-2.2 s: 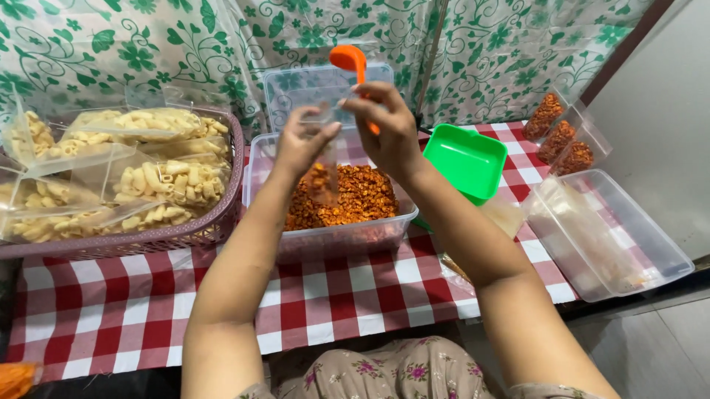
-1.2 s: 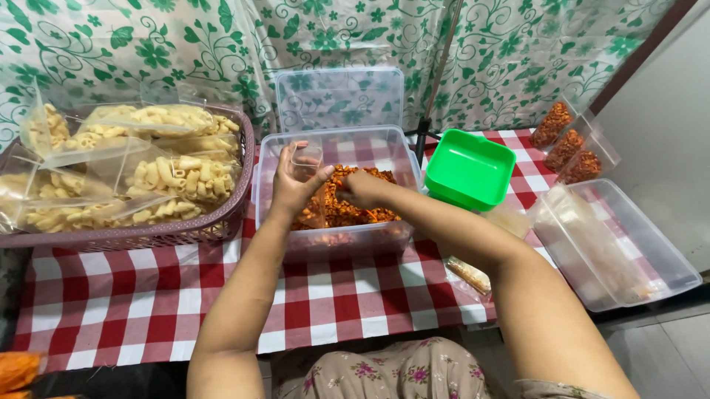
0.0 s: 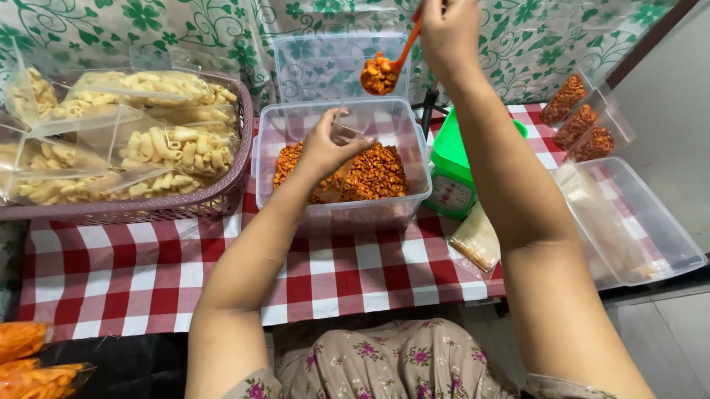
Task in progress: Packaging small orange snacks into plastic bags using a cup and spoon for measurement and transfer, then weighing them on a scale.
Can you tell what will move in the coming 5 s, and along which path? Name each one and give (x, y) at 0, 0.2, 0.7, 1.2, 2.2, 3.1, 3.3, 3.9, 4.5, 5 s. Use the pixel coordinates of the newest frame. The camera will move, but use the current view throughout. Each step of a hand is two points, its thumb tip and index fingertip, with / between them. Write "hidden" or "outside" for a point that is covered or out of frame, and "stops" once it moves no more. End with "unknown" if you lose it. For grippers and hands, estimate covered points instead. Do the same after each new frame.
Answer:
orange plastic spoon: (404, 53) (378, 66) (361, 59) (377, 149) (360, 153) (406, 56) (383, 77) (370, 49) hidden hidden
clear zip bag of orange snacks: (339, 161) (346, 153) (327, 161) (316, 163) (315, 165) (342, 160) (344, 157) (327, 157) (300, 160) (302, 158)
left hand: (371, 140)/(349, 112) (380, 136)/(356, 115) (355, 133)/(315, 107) (342, 163)/(310, 135) (344, 161)/(313, 136) (374, 148)/(349, 121) (382, 138)/(351, 114) (342, 137)/(318, 110) (328, 159)/(294, 131) (330, 159)/(297, 132)
right hand: outside/(415, 23) (382, 34)/(374, 40) (359, 85)/(340, 74) (349, 167)/(345, 168) (354, 112)/(352, 126) outside/(424, 8) (383, 54)/(382, 56) (362, 96)/(347, 86) (336, 164)/(341, 166) (327, 154)/(336, 162)

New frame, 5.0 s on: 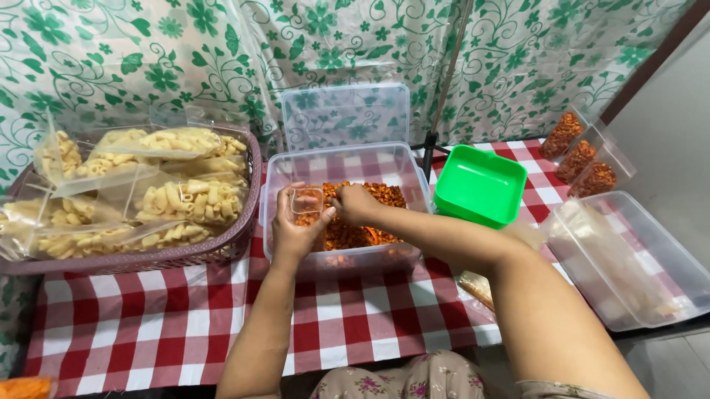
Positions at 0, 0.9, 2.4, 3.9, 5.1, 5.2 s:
orange plastic spoon: hidden (348, 205) (395, 130) (362, 187) (356, 195) (355, 195)
clear zip bag of orange snacks: (307, 211) (308, 215) (329, 215) (310, 218) stops
left hand: (334, 211)/(302, 186) (335, 213)/(304, 188) (356, 206)/(332, 180) (336, 210)/(312, 187) (339, 219)/(309, 192) (334, 216)/(307, 193)
right hand: (332, 202)/(341, 208) (336, 186)/(343, 198) (408, 94)/(407, 96) (359, 187)/(353, 185) (343, 202)/(347, 208) (344, 190)/(349, 198)

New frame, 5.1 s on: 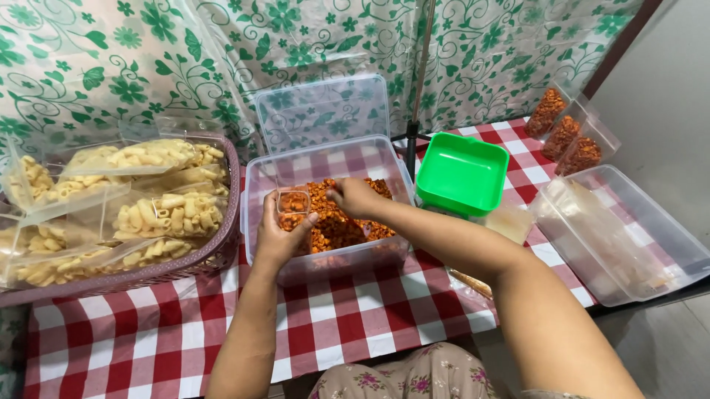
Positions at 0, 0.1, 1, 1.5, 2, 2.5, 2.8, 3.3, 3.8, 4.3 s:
orange plastic spoon: (340, 189) (340, 190) (379, 118) (339, 157) (361, 195) (371, 217) (376, 228) stops
clear zip bag of orange snacks: (294, 216) (294, 216) (313, 211) (334, 205) (313, 195) (303, 193) (300, 196) (318, 193) (344, 179) (340, 208)
left hand: (322, 215)/(291, 191) (317, 213)/(289, 191) (337, 198)/(310, 177) (352, 190)/(339, 170) (335, 181)/(311, 163) (318, 184)/(288, 169) (315, 187)/(283, 173) (332, 181)/(307, 161) (366, 201)/(306, 154) (303, 311)/(295, 292)
right hand: (327, 197)/(333, 203) (328, 185)/(334, 193) (386, 77)/(386, 80) (337, 195)/(318, 190) (367, 195)/(360, 192) (359, 238)/(368, 235) (390, 230)/(384, 234) (388, 227)/(367, 203) (335, 200)/(336, 144) (349, 205)/(335, 181)

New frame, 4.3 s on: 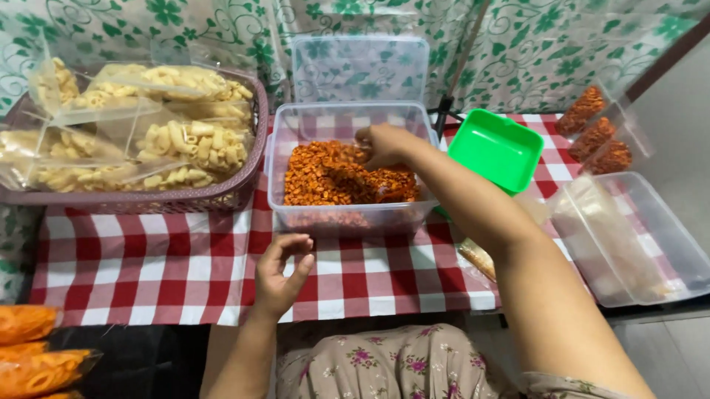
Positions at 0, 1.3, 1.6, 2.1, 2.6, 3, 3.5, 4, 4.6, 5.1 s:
clear zip bag of orange snacks: (357, 168) (379, 145) (376, 151) (372, 155) (514, 120) (501, 124) (503, 131) stops
left hand: (312, 257)/(307, 238) (296, 268)/(293, 253) (297, 267)/(295, 251) (292, 265)/(290, 251) (319, 259)/(319, 247) (333, 263)/(332, 251) (346, 277)/(348, 270) (344, 273)/(354, 291) (347, 283)/(343, 281) (331, 274)/(332, 260)
right hand: (368, 166)/(357, 141) (367, 139)/(367, 105) (364, 148)/(359, 112) (360, 161)/(356, 129) (546, 89)/(537, 80) (517, 95)/(514, 87) (547, 175)/(594, 139) (547, 216)/(570, 205) (533, 175)/(561, 161) (517, 139)/(555, 118)

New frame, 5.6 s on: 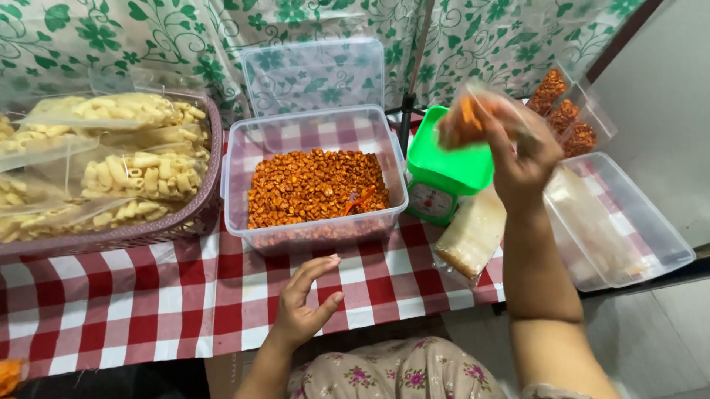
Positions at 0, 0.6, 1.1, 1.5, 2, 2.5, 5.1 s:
clear zip bag of orange snacks: (470, 120) (354, 279) (355, 288) (356, 285) (360, 285) (379, 282) (524, 95)
left hand: (342, 294)/(336, 264) (347, 289)/(340, 271) (350, 284)/(346, 274) (351, 275)/(350, 274) (356, 273)/(356, 274) (382, 277)/(382, 273) (393, 275)/(399, 264)
right hand: (486, 120)/(486, 107) (361, 292)/(355, 261) (358, 287)/(359, 270) (359, 278)/(361, 267) (361, 276)/(365, 265) (386, 278)/(387, 266) outside

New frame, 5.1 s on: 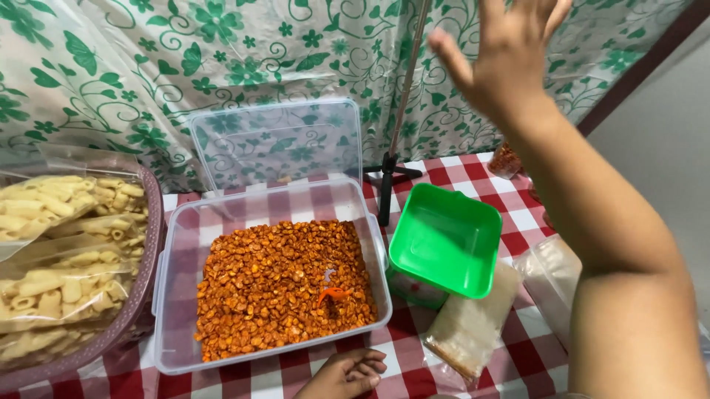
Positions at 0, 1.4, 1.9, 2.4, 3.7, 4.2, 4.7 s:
empty clear zip bag: hidden hidden hidden (523, 307) outside outside outside
left hand: (377, 379)/(384, 360) (459, 337)/(464, 324) (475, 350)/(480, 320) (512, 371)/(511, 329) outside/(330, 381) outside/(318, 364) outside
right hand: (428, 31)/outside (468, 330)/(476, 305) (478, 322)/(473, 313) (561, 337)/(544, 326) (345, 382)/(327, 377) outside/(309, 381) outside

